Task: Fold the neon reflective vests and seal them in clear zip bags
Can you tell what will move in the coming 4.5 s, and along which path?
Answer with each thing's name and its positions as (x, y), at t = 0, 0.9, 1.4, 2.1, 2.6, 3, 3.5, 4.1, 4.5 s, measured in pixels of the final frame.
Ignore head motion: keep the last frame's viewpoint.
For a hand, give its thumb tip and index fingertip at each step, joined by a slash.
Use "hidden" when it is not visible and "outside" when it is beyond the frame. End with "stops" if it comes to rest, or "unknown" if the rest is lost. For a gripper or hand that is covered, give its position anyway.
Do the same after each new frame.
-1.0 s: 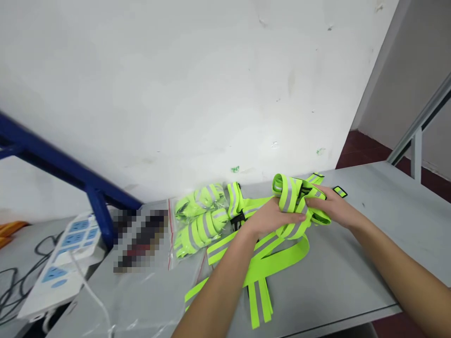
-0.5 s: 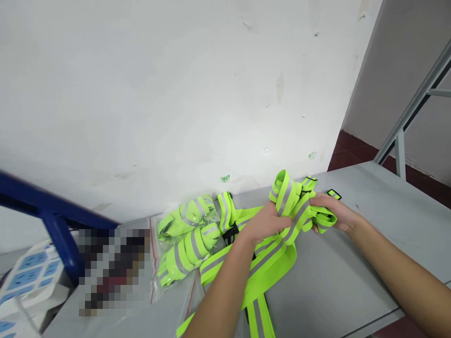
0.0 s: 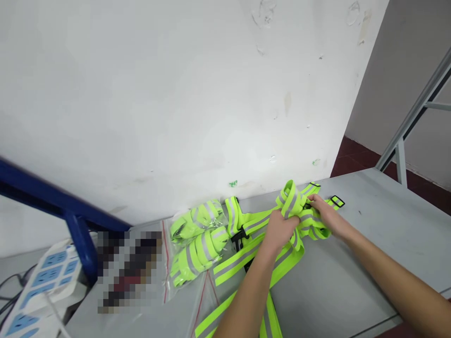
neon reflective strap vest: (297, 214) (311, 216) (301, 238) (310, 232) (302, 219) (293, 221) (283, 229) (286, 234) (293, 231)
left hand: (297, 220)/(297, 222) (307, 243)/(304, 237) (289, 189)/(299, 194) (312, 190)/(314, 190) (295, 219)/(291, 213) (290, 223)/(283, 212) (278, 221)/(275, 216) (279, 221)/(276, 214) (277, 221)/(283, 212)
right hand: (309, 201)/(306, 207) (310, 205)/(307, 202) (300, 244)/(309, 234) (290, 220)/(292, 223) (289, 220)/(289, 219) (291, 215)/(292, 228) (289, 213)/(283, 199) (316, 234)/(320, 231) (296, 238)/(295, 232)

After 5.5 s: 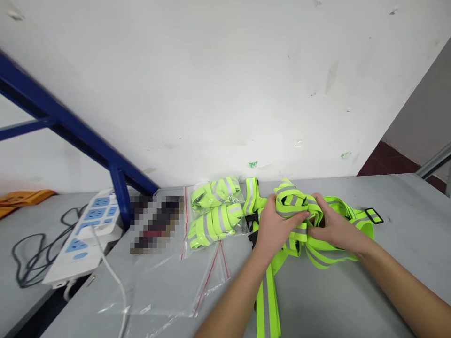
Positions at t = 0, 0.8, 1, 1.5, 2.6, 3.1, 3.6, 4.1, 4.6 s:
neon reflective strap vest: (299, 214) (279, 214) (278, 215) (284, 218) (283, 213) (284, 208) (281, 205) (288, 215) (289, 218)
left hand: (309, 213)/(292, 200) (275, 206)/(259, 191) (277, 205)/(264, 192) (291, 218)/(292, 209) (290, 205)/(271, 188) (285, 202)/(276, 190) (281, 199)/(276, 195) (281, 197)/(274, 190) (281, 200)/(288, 199)
right hand: (309, 231)/(302, 208) (329, 214)/(334, 213) (334, 211)/(341, 214) (265, 190)/(265, 193) (292, 210)/(285, 210) (298, 210)/(304, 221) (293, 224)/(281, 215) (307, 210)/(302, 196) (308, 212)/(311, 214)

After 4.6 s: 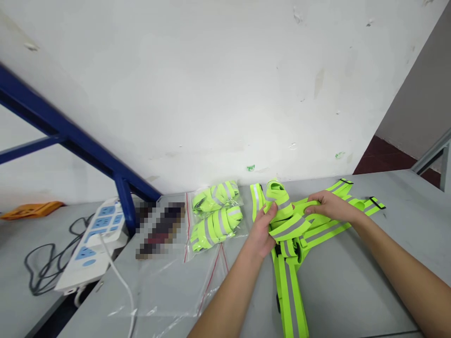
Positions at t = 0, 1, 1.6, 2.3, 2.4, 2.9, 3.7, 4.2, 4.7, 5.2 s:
neon reflective strap vest: (286, 218) (277, 209) (283, 216) (284, 226) (286, 223) (283, 222) (285, 224) (286, 222) (289, 220) (288, 226)
left hand: (276, 201)/(284, 200) (273, 198)/(254, 199) (266, 195)/(280, 199) (272, 203)/(282, 206) (274, 204)/(284, 207) (270, 199)/(281, 205) (282, 202)/(282, 199) (280, 201)/(269, 198) (280, 199)/(283, 197) (274, 198)/(289, 205)
right hand: (304, 211)/(308, 214) (285, 230)/(290, 233) (307, 206)/(302, 209) (293, 227)/(299, 237) (294, 221)/(298, 230) (297, 212)/(301, 219) (292, 245)/(290, 224) (290, 220)/(298, 222) (298, 206)/(296, 203) (296, 226)/(293, 224)

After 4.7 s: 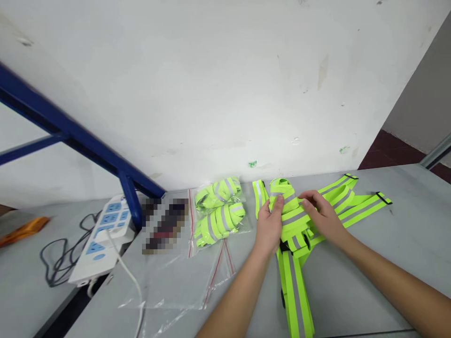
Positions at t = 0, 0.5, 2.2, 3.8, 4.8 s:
neon reflective strap vest: (292, 216) (290, 223) (285, 212) (278, 209) (297, 202)
left hand: (282, 195)/(285, 194) (276, 194)/(291, 201) unknown
right hand: (301, 202)/(298, 199) (298, 222)/(296, 220) (331, 200)/(314, 193) (281, 220)/(273, 214) (302, 213)/(301, 196)

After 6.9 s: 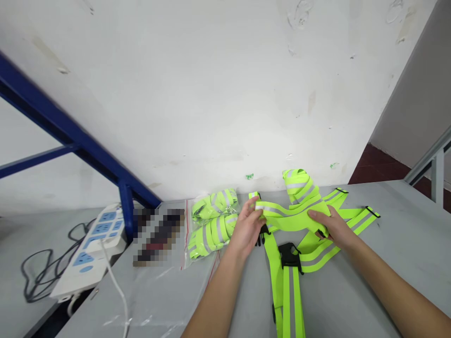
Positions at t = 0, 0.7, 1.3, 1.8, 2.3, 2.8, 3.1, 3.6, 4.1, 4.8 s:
neon reflective strap vest: (303, 201) (298, 202) (286, 225) (282, 235) (296, 225) (302, 226) (304, 218) (307, 214) (301, 215) (316, 205)
left hand: (262, 207)/(257, 197) (291, 203)/(296, 201) (284, 230)/(294, 210) (251, 210)/(281, 221) (301, 230)/(290, 210) (309, 233)/(300, 223) (308, 223)/(298, 212) (298, 217)/(292, 201) (277, 212)/(286, 210) (291, 216)/(291, 219)
right hand: (308, 211)/(309, 212) (298, 214)/(296, 220) (297, 245)/(281, 230) (293, 246)/(297, 248) (298, 236)/(317, 237) (304, 206)/(309, 209) (299, 211)/(296, 203) (303, 208)/(305, 205) (298, 209)/(297, 205) (316, 196)/(313, 195)

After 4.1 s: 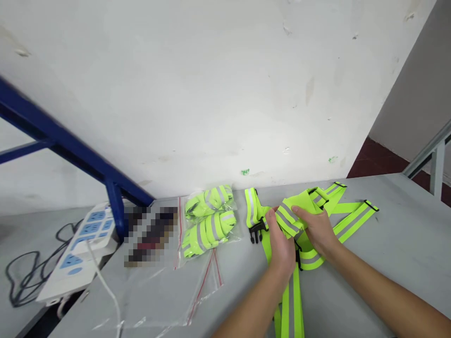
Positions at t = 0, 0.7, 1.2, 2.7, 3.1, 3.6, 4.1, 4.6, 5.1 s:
neon reflective strap vest: (299, 211) (314, 201) (299, 207) (293, 213) (296, 211) (296, 215) (296, 217) (315, 197) (310, 202)
clear zip bag with red seal: (166, 291) (166, 291) (166, 291) (166, 291) (166, 291) (166, 291) (174, 307) (258, 231) (268, 210)
left hand: (273, 209)/(283, 206) (289, 212)/(289, 216) (290, 210)/(285, 208) (294, 213)/(281, 205) (300, 217)/(292, 201) (285, 226)/(277, 208) (214, 287)/(211, 292) (294, 222)/(295, 230) (287, 213)/(288, 219)
right hand: (295, 205)/(294, 201) (314, 191)/(311, 190) (299, 200)/(297, 201) (303, 200)/(306, 208) (298, 216)/(300, 204) unknown

